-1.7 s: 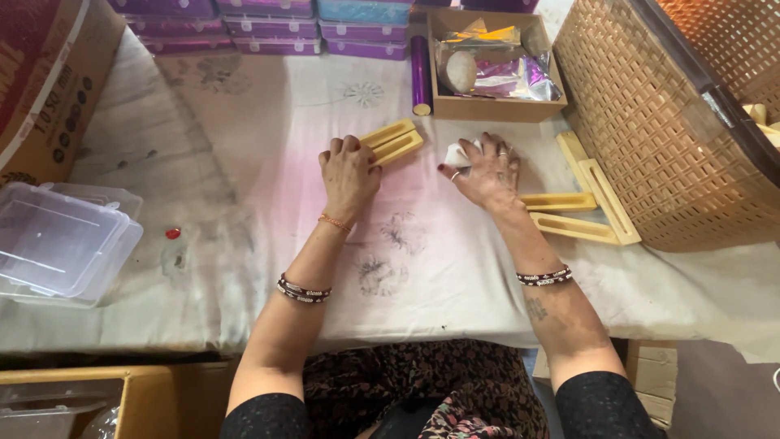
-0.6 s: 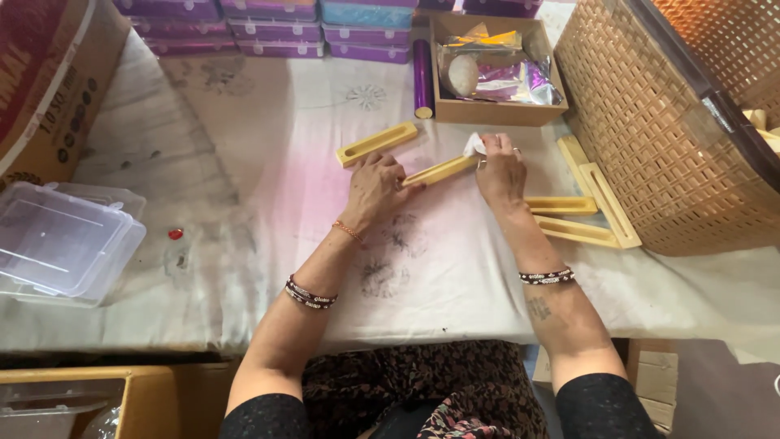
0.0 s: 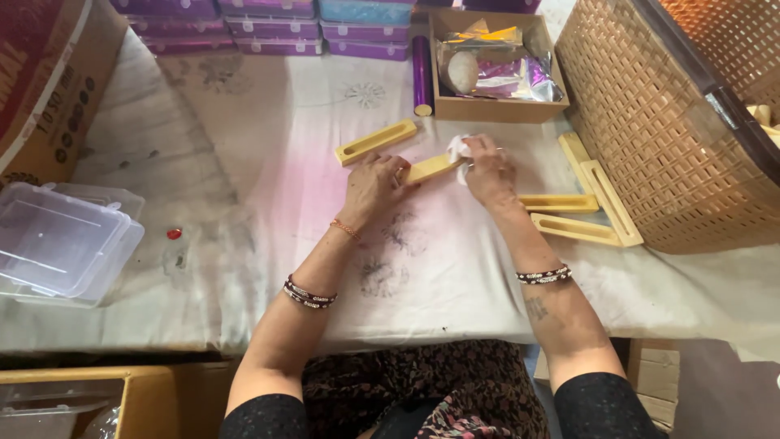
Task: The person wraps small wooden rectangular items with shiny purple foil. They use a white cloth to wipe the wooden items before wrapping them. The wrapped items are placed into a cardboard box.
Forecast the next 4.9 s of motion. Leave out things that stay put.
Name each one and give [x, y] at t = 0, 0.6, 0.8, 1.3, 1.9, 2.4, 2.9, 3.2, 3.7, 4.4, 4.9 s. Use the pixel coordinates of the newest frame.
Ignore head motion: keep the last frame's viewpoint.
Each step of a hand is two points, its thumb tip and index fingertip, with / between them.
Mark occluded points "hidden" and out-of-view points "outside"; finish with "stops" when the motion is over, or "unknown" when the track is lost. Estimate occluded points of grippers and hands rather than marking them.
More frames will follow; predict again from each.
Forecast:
slotted wooden block: [427, 169] [423, 171] [427, 168] [422, 172] [438, 168] [438, 167] [436, 167] [432, 167] [423, 173] [421, 174] [334, 119]
white cloth: [461, 155] [436, 161] [464, 150] [426, 172] [433, 163] [425, 168] [416, 180] [472, 151] [437, 172] [445, 165] [458, 159]
left hand: [415, 185]/[404, 170] [410, 187]/[398, 171] [407, 183]/[399, 172] [406, 177]/[407, 178] [416, 193]/[426, 142] [423, 179]/[417, 151] [400, 180]/[402, 174] [413, 178]/[407, 177] [408, 176]/[406, 174] [412, 189]/[405, 174] [332, 134]/[315, 122]
right hand: [470, 161]/[464, 143] [445, 173]/[440, 151] [473, 158]/[470, 139] [436, 174]/[426, 159] [444, 163]/[443, 133] [440, 169]/[417, 146] [420, 175]/[412, 160] [481, 145]/[478, 134] [440, 166]/[436, 158] [448, 163]/[448, 149] [476, 161]/[466, 143]

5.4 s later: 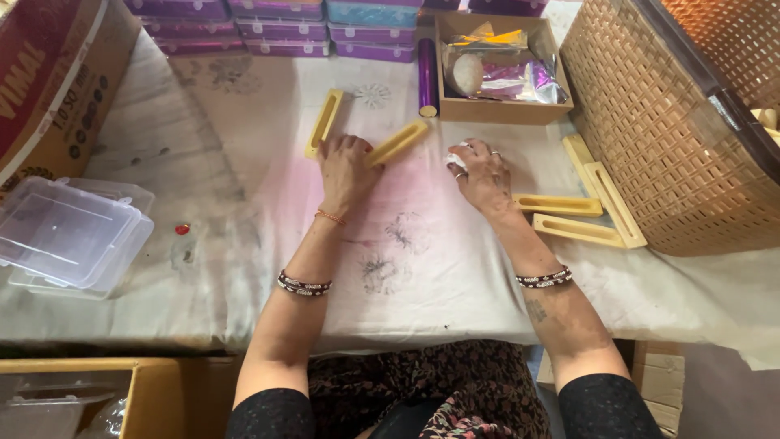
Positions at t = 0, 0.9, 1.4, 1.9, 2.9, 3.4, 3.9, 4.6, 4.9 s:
slotted wooden block: [394, 145] [435, 173] [429, 171] [432, 173] [425, 180] [429, 174] [436, 171] [431, 169] [430, 168]
white cloth: [458, 157] [472, 142] [460, 152] [469, 142] [426, 171] [459, 146] [478, 146] [473, 148] [420, 173]
left hand: [381, 165]/[370, 151] [422, 189]/[410, 180] [411, 170]/[406, 169] [418, 194]/[408, 177] [410, 173]/[409, 170] [418, 195]/[411, 183] [417, 183]/[408, 181] [407, 188]/[402, 172] [404, 173]/[406, 168]
right hand: [454, 169]/[452, 152] [478, 143]/[475, 132] [470, 160]/[457, 145] [472, 143]/[469, 128] [439, 180]/[427, 160] [457, 145]/[458, 135] [477, 151]/[481, 141] [474, 151]/[477, 141] [437, 176]/[415, 161]

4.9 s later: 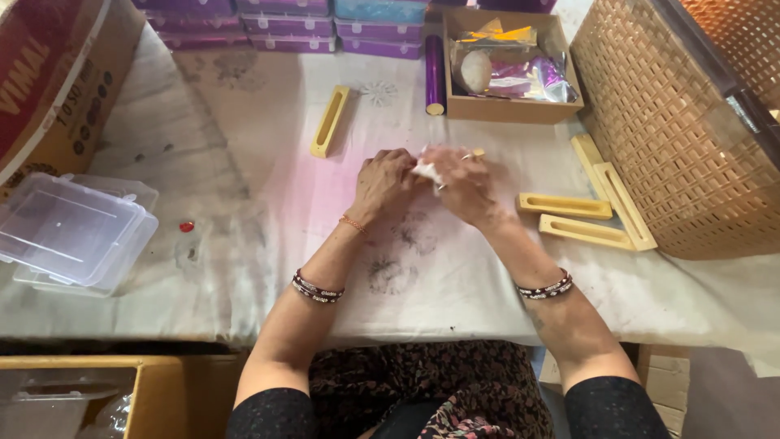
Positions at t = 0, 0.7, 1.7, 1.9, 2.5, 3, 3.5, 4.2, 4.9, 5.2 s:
slotted wooden block: [330, 121] [330, 121] [377, 128] [379, 128] [417, 142] [426, 163] [433, 164] [451, 164] [443, 163] [444, 165]
slotted wooden block: [439, 167] [401, 157] [402, 145] [374, 119] [420, 152] [425, 173] [435, 173] [455, 174] stops
white cloth: [428, 172] [475, 152] [473, 152] [473, 153] [479, 146] [454, 158] [463, 156] [423, 178] [517, 146] [546, 139]
left hand: [412, 172]/[414, 166] [360, 147]/[357, 132] [386, 158]/[381, 137] [360, 142]/[349, 124] [393, 170]/[397, 149] [425, 183]/[421, 162] [424, 180]/[413, 167] [420, 192]/[408, 128] [423, 192]/[418, 135] [428, 201]/[410, 139]
right hand: [445, 175]/[423, 159] [475, 155]/[477, 141] [473, 158]/[474, 142] [473, 159]/[475, 143] [476, 149]/[478, 133] [449, 163]/[451, 145] [458, 158]/[459, 140] [429, 191]/[422, 163] [511, 156]/[527, 134] [504, 133]/[545, 105]

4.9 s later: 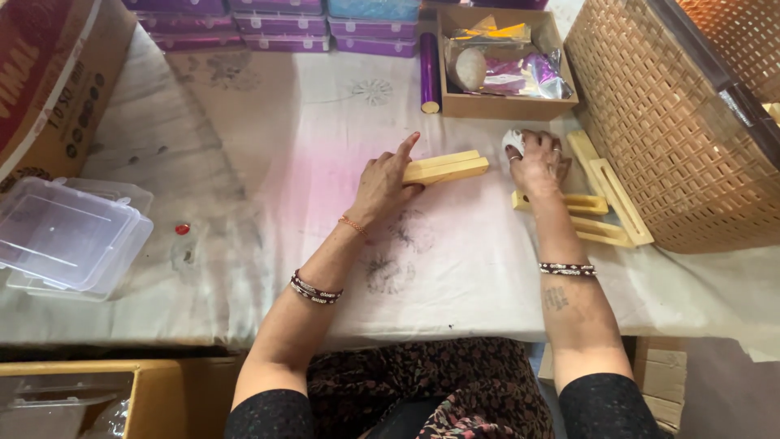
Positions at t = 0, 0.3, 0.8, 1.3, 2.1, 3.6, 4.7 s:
slotted wooden block: [447, 172] [449, 174] [433, 175] [429, 170] [445, 173] stops
white cloth: [514, 143] [540, 140] stops
left hand: [420, 190]/[415, 133] [425, 199]/[407, 138] [425, 191]/[416, 144] [414, 185]/[410, 159] [420, 176]/[416, 152] stops
right hand: [508, 154]/[524, 132] [501, 131]/[542, 102] [451, 154]/[452, 134] [440, 179]/[442, 152] [511, 89]/[503, 80] [509, 82]/[503, 77] [509, 96]/[496, 88]

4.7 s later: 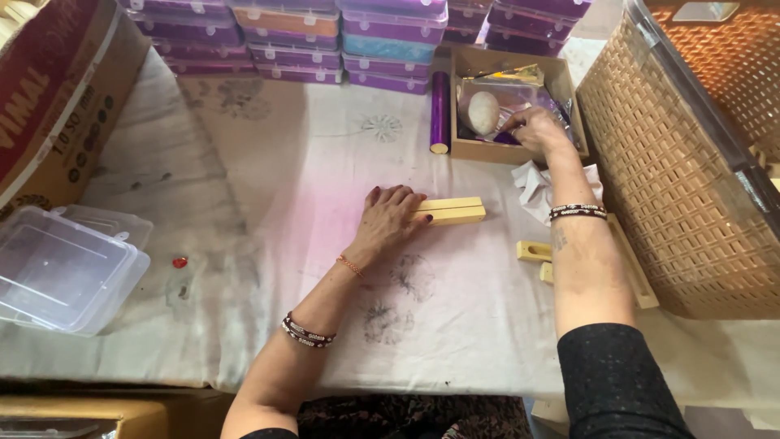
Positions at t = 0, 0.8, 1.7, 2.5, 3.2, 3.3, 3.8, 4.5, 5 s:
slotted wooden block: [445, 204] [447, 203] [447, 204] [447, 204] [444, 204] [442, 205] [435, 214] [419, 207] [479, 178]
slotted wooden block: [450, 215] [450, 216] [451, 215] [451, 216] [448, 214] [446, 215] [436, 221] [419, 218] [472, 187]
purple and silver foil sheet: hidden hidden hidden [523, 73] [501, 86] [506, 88] [423, 172] [343, 137] [395, 174]
left hand: [426, 219]/[422, 198] [426, 218]/[423, 197] [427, 219]/[422, 198] [427, 219]/[423, 199] [424, 219]/[420, 199] [424, 219]/[418, 199] [419, 206]/[419, 212] [330, 161]/[335, 165] [366, 181]/[356, 175]
right hand: [518, 135]/[504, 126] [517, 117]/[520, 113] [521, 131]/[519, 117] [563, 89]/[561, 96] [551, 95]/[552, 99] [556, 100]/[551, 102] [447, 199]/[445, 196] [432, 226]/[438, 192] [473, 203]/[501, 173]

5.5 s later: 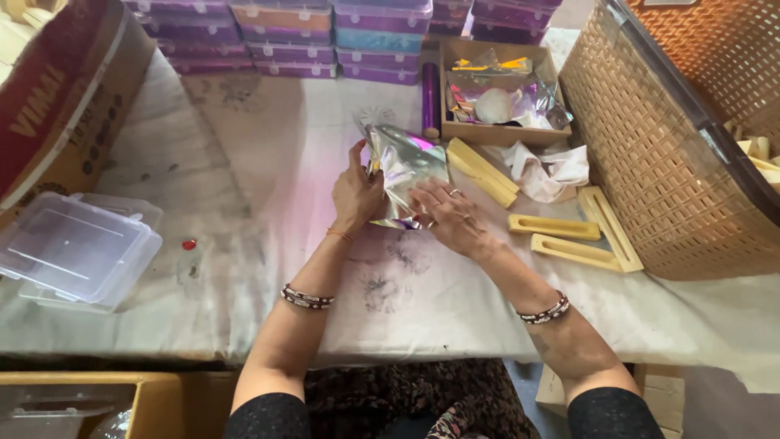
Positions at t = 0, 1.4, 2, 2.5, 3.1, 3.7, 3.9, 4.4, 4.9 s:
purple and silver foil sheet: [405, 173] [407, 170] [410, 174] [412, 170] [403, 178] [404, 185] [402, 192] [403, 182] [410, 189]
left hand: [377, 173]/[361, 140] [387, 183]/[375, 144] [382, 175]/[371, 141] [387, 178]/[361, 141] [409, 175]/[412, 162] [400, 166]/[399, 184] [380, 152]/[386, 179] [401, 172]/[409, 172] [419, 209]/[419, 189]
right hand: [419, 215]/[412, 193] [429, 208]/[438, 201] [448, 183]/[451, 178] [448, 182]/[452, 178] [434, 200]/[438, 194] [438, 193]/[438, 181] [441, 190]/[443, 184] [441, 183]/[438, 178] [450, 177]/[450, 171]

